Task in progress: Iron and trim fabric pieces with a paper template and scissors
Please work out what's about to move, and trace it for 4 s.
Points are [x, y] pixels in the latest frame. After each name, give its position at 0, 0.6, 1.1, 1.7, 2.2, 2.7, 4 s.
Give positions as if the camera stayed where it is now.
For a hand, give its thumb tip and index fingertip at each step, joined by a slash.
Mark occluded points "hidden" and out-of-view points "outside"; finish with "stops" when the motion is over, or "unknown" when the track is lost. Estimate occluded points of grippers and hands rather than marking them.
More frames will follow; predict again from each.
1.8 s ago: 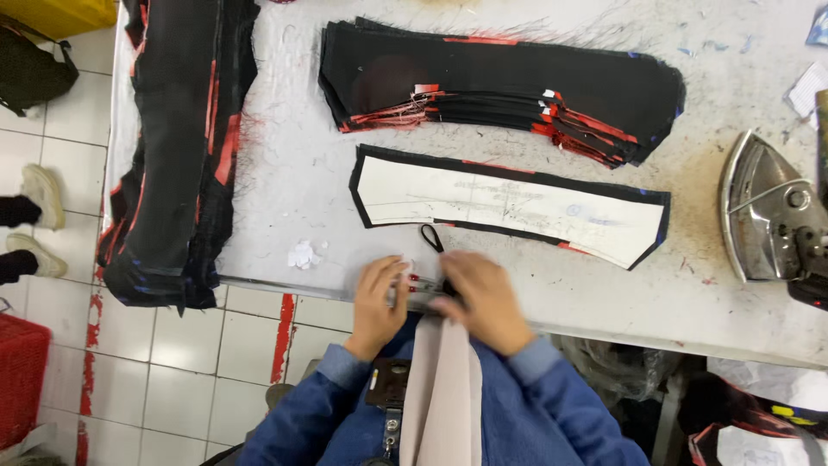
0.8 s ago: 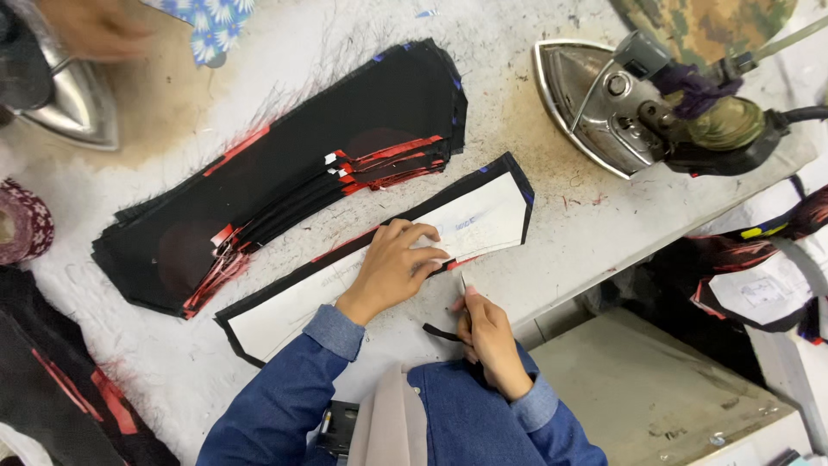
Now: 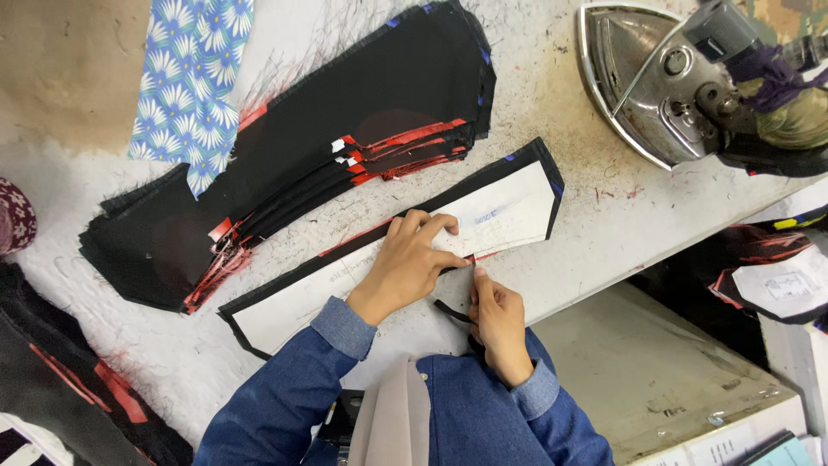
red-handled thread snips: [475, 281] [447, 305] [346, 343] [351, 335] [339, 375] hidden [323, 397]
steam iron with hose: [692, 93] [692, 93] [692, 93] [692, 93] [692, 93] [692, 93] [592, 247]
left hand: [445, 261]/[459, 268] [364, 287]/[401, 272] [325, 328]/[321, 294] [320, 330]/[318, 294] [317, 327]/[318, 295] [434, 298]/[432, 275] [448, 266]/[432, 260]
right hand: [478, 270]/[470, 300] [456, 301]/[449, 340] [349, 340]/[362, 378] [355, 330]/[354, 357] [325, 405]/[343, 353] [479, 279]/[470, 265] [586, 335]/[572, 282]

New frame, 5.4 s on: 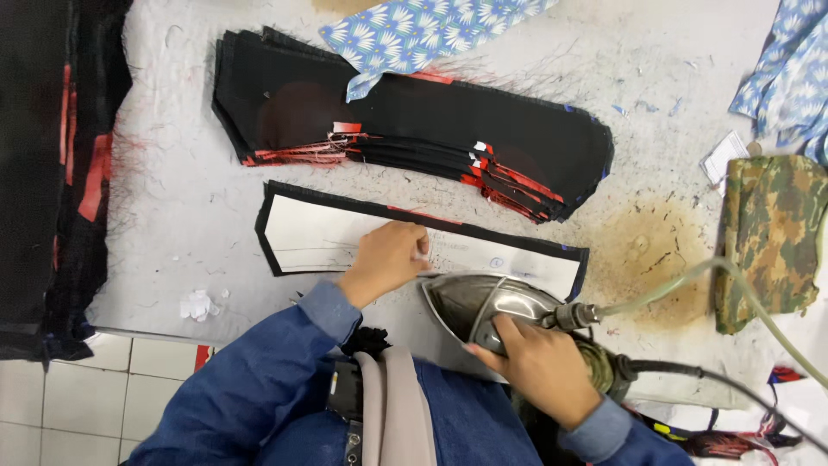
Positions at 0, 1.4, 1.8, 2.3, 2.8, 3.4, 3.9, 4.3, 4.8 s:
steam iron with hose: [517, 326] [491, 303] [514, 298] [448, 300] [426, 280] [566, 300] [630, 302] [630, 303] [536, 321]
left hand: [427, 267]/[421, 256] [369, 271]/[359, 268] [370, 270]/[349, 250] [318, 246]/[304, 238] [298, 243]/[264, 247] [379, 274]/[353, 245] [358, 265]/[341, 239] stops
right hand: [468, 348]/[506, 337] [441, 317]/[482, 309] [480, 332]/[506, 316] [378, 322]/[426, 315] [357, 305]/[405, 293] [540, 322]/[565, 304] [621, 314]/[644, 302] [622, 308]/[646, 305] [500, 353]/[534, 338]

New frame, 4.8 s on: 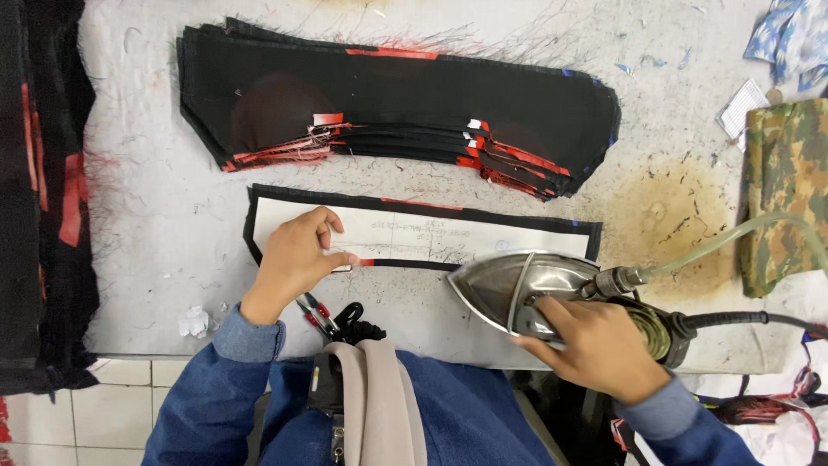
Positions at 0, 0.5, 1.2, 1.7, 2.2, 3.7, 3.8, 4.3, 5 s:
white paper template: [419, 237] [419, 237] [419, 237] [419, 237] [436, 236] [434, 312] stops
steam iron with hose: [550, 303] [450, 312] [455, 303] [566, 291] [669, 280] stops
black and red fabric piece: [420, 234] [420, 234] [420, 234] [420, 234] [420, 234] [433, 87] [425, 81] [403, 98] [403, 98]
left hand: [358, 262]/[337, 238] [355, 258]/[336, 238] [287, 261]/[270, 252] [279, 260]/[257, 250] [273, 271]/[229, 254] [141, 74]/[147, 74] [179, 62]/[184, 62] [25, 223]/[5, 213] [0, 282]/outside
right hand: [515, 341]/[549, 323] [409, 350]/[448, 325] [434, 315]/[471, 293] unknown

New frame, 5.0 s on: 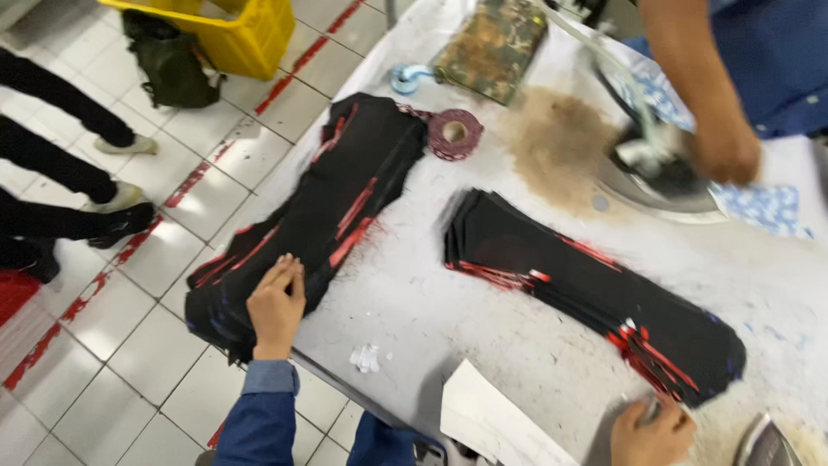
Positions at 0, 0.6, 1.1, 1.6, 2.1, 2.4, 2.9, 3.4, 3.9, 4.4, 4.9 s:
black and red fabric piece: [310, 214] [312, 206] [310, 205] [483, 332] [499, 442] outside [520, 432] [516, 431] [515, 426] [521, 428] [529, 449]
small white sticker: hidden hidden hidden [543, 349] outside outside [560, 440] [552, 452] [557, 453] [563, 454] [567, 458]
left hand: [297, 269]/[298, 261] [280, 245]/[279, 242] [272, 241]/[275, 243] [489, 367]/[493, 351] outside/[556, 464] outside [552, 452]/[554, 449] [545, 453]/[546, 458] [539, 456]/[535, 465] [548, 456]/[559, 462] [559, 463]/outside
right hand: [650, 402]/[661, 395] [646, 399]/[653, 399] [644, 399]/[652, 398] [545, 381]/[502, 353] outside outside [565, 463]/[567, 441] [556, 462]/[554, 458] outside/[553, 452] outside/[561, 463] [577, 459]/[568, 461]

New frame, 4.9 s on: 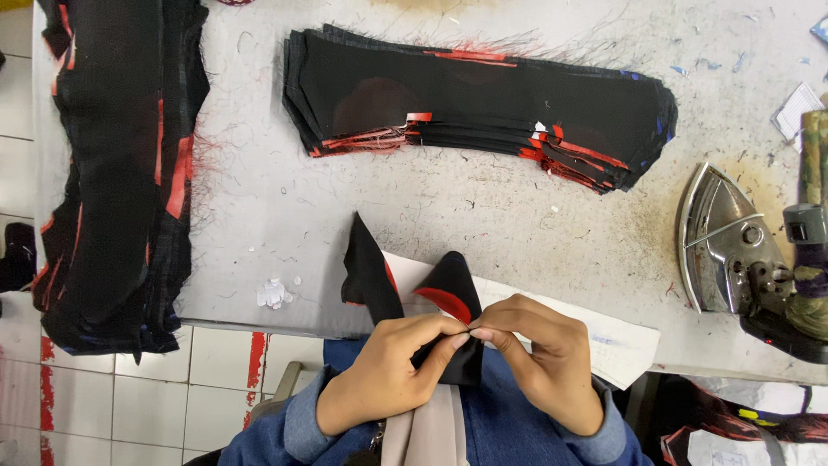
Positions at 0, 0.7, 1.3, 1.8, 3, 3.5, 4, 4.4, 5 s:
black and red fabric piece: [440, 330] [417, 340] [404, 258] [415, 259] [424, 276] [470, 362] [474, 230] [486, 236] [484, 230]
small white sticker: [471, 330] [499, 290] hidden hidden hidden hidden hidden hidden hidden
left hand: [463, 339]/[470, 339] [401, 338]/[402, 347] [409, 267]/[404, 272] [459, 264]/[445, 281] [439, 299]/[445, 295] [414, 368]/[406, 352] [320, 237]/[339, 246] [310, 215]/[302, 208] [347, 197]/[336, 201]
right hand: [481, 327]/[473, 332] [506, 274]/[505, 286] [291, 316]/[295, 318] [287, 300]/[289, 303] [347, 313]/[340, 276] [561, 379]/[567, 381] [681, 273]/[670, 272] [651, 288]/[651, 275] [636, 241]/[636, 264]

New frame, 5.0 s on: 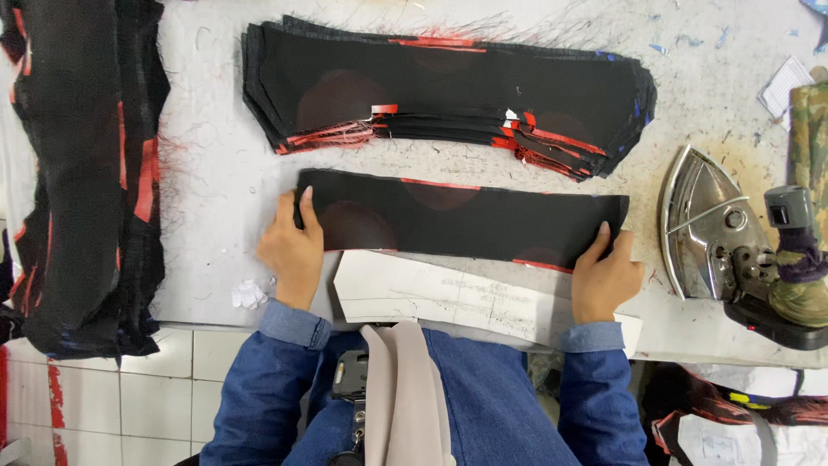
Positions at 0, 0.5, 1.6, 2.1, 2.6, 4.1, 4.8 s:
red-handled thread snips: hidden hidden [362, 301] [362, 301] [362, 301] [580, 308] [549, 268]
white paper template: [484, 298] [484, 298] [461, 224] stops
left hand: [308, 193]/[298, 197] [303, 195]/[290, 200] [331, 210]/[310, 220] [332, 209]/[312, 216] [333, 211]/[312, 218] [535, 274]/[536, 271] [530, 271]/[531, 270]
right hand: [609, 226]/[610, 249] [615, 226]/[614, 252] [590, 236]/[610, 257] [584, 238]/[608, 253] [564, 255]/[591, 253] [567, 308]/[585, 287] [552, 269]/[551, 265]

